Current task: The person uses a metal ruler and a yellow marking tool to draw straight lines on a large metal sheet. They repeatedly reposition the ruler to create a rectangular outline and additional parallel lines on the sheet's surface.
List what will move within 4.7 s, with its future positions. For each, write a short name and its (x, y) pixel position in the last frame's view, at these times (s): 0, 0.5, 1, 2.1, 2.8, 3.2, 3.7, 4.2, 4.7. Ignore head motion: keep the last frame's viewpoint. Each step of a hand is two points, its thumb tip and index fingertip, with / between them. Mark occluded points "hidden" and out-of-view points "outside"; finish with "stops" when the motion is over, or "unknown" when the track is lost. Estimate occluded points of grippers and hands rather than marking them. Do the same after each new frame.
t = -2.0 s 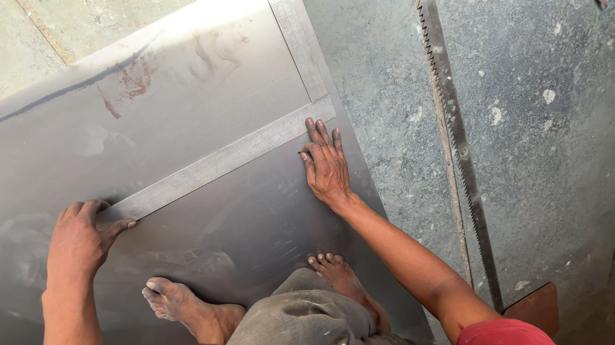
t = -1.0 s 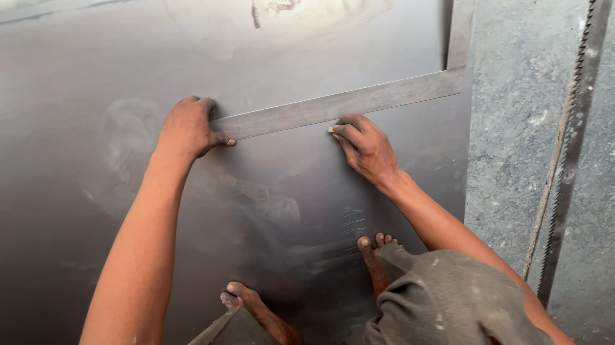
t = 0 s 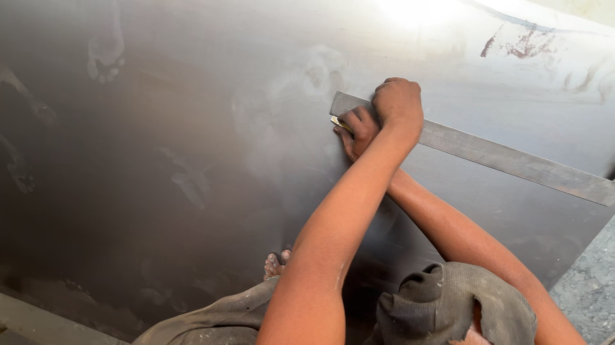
L-shaped metal ruler: (476, 149) (467, 148) (472, 149) (462, 147) (463, 147) (461, 147) (462, 146) (485, 150) (463, 142)
small yellow marking tool: (339, 123) (334, 120) (327, 142) (475, 165) (466, 163) (481, 175) (472, 162) (559, 190) (537, 185)
left hand: (395, 109)/(392, 101) (394, 113)/(388, 99) (396, 112)/(397, 103) (379, 136)/(377, 106) (379, 137)/(376, 107) (376, 133)/(375, 105) (377, 130)/(374, 104) (390, 135)/(383, 103) (358, 124)/(356, 94)
right hand: (339, 129)/(342, 122) (332, 125)/(337, 122) (326, 154)/(329, 148) (475, 169)/(478, 167) (476, 168)/(475, 170) (474, 182)/(479, 175) (475, 179)/(470, 177) (558, 194)/(560, 193) (540, 189)/(535, 189)

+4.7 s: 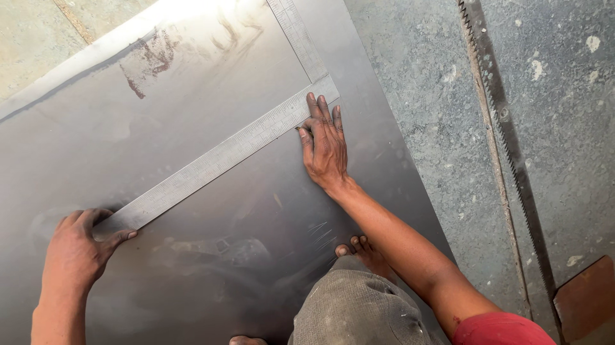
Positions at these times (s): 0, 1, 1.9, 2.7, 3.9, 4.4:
L-shaped metal ruler: (219, 159) (218, 161) (178, 199) (195, 178) outside outside
small yellow marking tool: (299, 128) hidden (66, 293) hidden (69, 301) (68, 297)
left hand: (135, 235)/(109, 217) (116, 220)/(109, 209) (123, 220)/(110, 217) (132, 225)/(120, 209) outside outside
right hand: (303, 130)/(304, 131) (191, 262)/(184, 264) (71, 296)/(63, 292) (154, 276)/(155, 266) (71, 308)/(81, 302) (67, 301)/(78, 298)

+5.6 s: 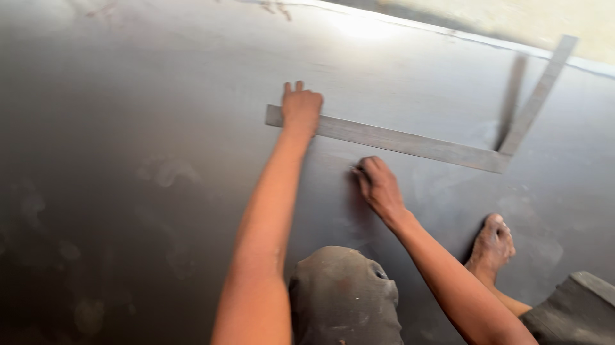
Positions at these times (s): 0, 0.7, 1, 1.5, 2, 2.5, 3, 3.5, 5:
L-shaped metal ruler: (386, 139) (385, 137) (381, 137) (387, 137) (363, 143) (366, 130) (363, 129) (355, 129) (354, 127)
small yellow marking tool: (357, 169) (268, 128) (267, 127) (350, 148) (434, 169) (434, 174) (438, 174) (440, 173) (389, 148)
left hand: (308, 107)/(312, 106) (317, 107)/(319, 108) (316, 111)/(318, 108) (316, 98)/(321, 98) (284, 154)/(282, 127) (289, 128)/(279, 99) (284, 127)/(272, 100) (286, 126)/(280, 97) (289, 129)/(280, 100)
right hand: (358, 170)/(362, 167) (267, 129)/(270, 125) (269, 129)/(271, 125) (283, 192)/(284, 184) (435, 175)/(438, 174) (438, 177)/(437, 178) (439, 177)/(440, 177) (439, 175)/(441, 177) (394, 151)/(395, 152)

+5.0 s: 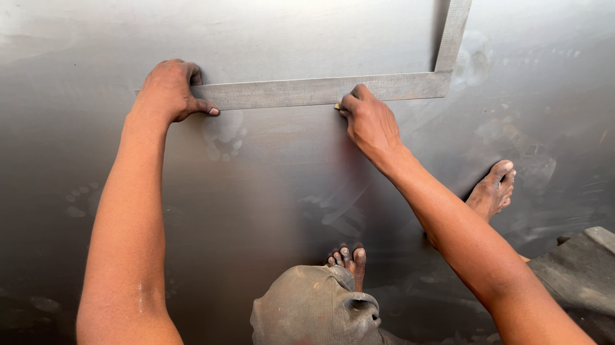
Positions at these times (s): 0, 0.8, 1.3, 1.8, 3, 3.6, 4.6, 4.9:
L-shaped metal ruler: (293, 92) (291, 92) (290, 92) (291, 91) (289, 96) (287, 92) (321, 93) (326, 91)
small yellow marking tool: (338, 106) (337, 107) (365, 112) (355, 104) (354, 118) (353, 104) (465, 137) (431, 146)
left hand: (216, 120)/(194, 87) (217, 120)/(194, 89) (216, 120)/(191, 93) (216, 119)/(192, 93) (214, 122)/(191, 92) (214, 119)/(191, 90) (243, 120)/(224, 85) (248, 115)/(229, 87)
right hand: (345, 109)/(347, 110) (342, 108)/(343, 108) (358, 120)/(361, 110) (355, 110)/(356, 107) (354, 124)/(353, 124) (358, 109)/(359, 109) (463, 140)/(463, 131) (433, 151)/(434, 143)

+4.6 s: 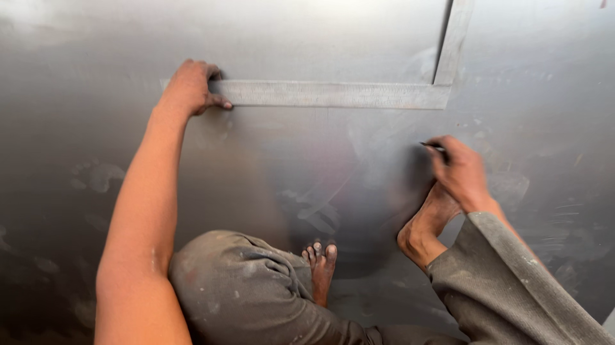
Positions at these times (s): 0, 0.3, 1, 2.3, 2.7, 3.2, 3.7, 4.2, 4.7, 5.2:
small yellow marking tool: (431, 147) (399, 152) (405, 152) (409, 149) (463, 125) (466, 115) (461, 113) (463, 117) (464, 115) (456, 127)
right hand: (429, 149)/(430, 141) (401, 157)/(403, 150) (401, 157)/(401, 146) (405, 155)/(406, 145) (458, 127)/(464, 120) (458, 117)/(463, 109) (458, 115)/(460, 111) (454, 129)/(456, 125) (459, 116)/(461, 112) (446, 133)/(447, 129)

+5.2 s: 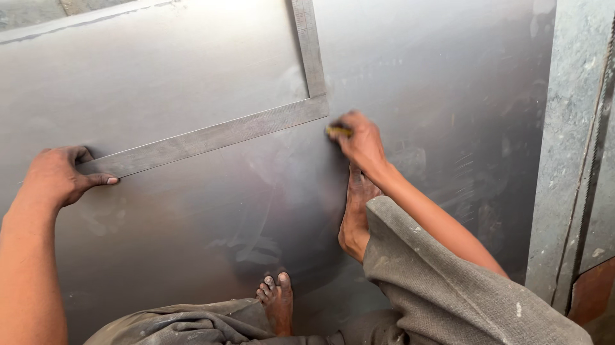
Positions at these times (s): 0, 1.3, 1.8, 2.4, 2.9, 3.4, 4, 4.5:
L-shaped metal ruler: (195, 143) (196, 143) (260, 124) (326, 104) (334, 102) (259, 110) (156, 138) (145, 132)
small yellow marking tool: (338, 131) (346, 137) (374, 113) (419, 93) (419, 98) (369, 109) hidden hidden
left hand: (118, 184)/(89, 163) (119, 185)/(91, 163) (200, 158)/(179, 134) (256, 140)/(240, 117) (255, 141)/(240, 117) (169, 149)/(148, 122) (66, 148)/(56, 158) (56, 151)/(52, 161)
right hand: (332, 139)/(332, 136) (346, 139)/(345, 139) (376, 116)/(391, 92) (421, 99)/(441, 74) (422, 99)/(440, 73) (374, 113)/(378, 84) (293, 139)/(298, 135) (295, 137)/(300, 133)

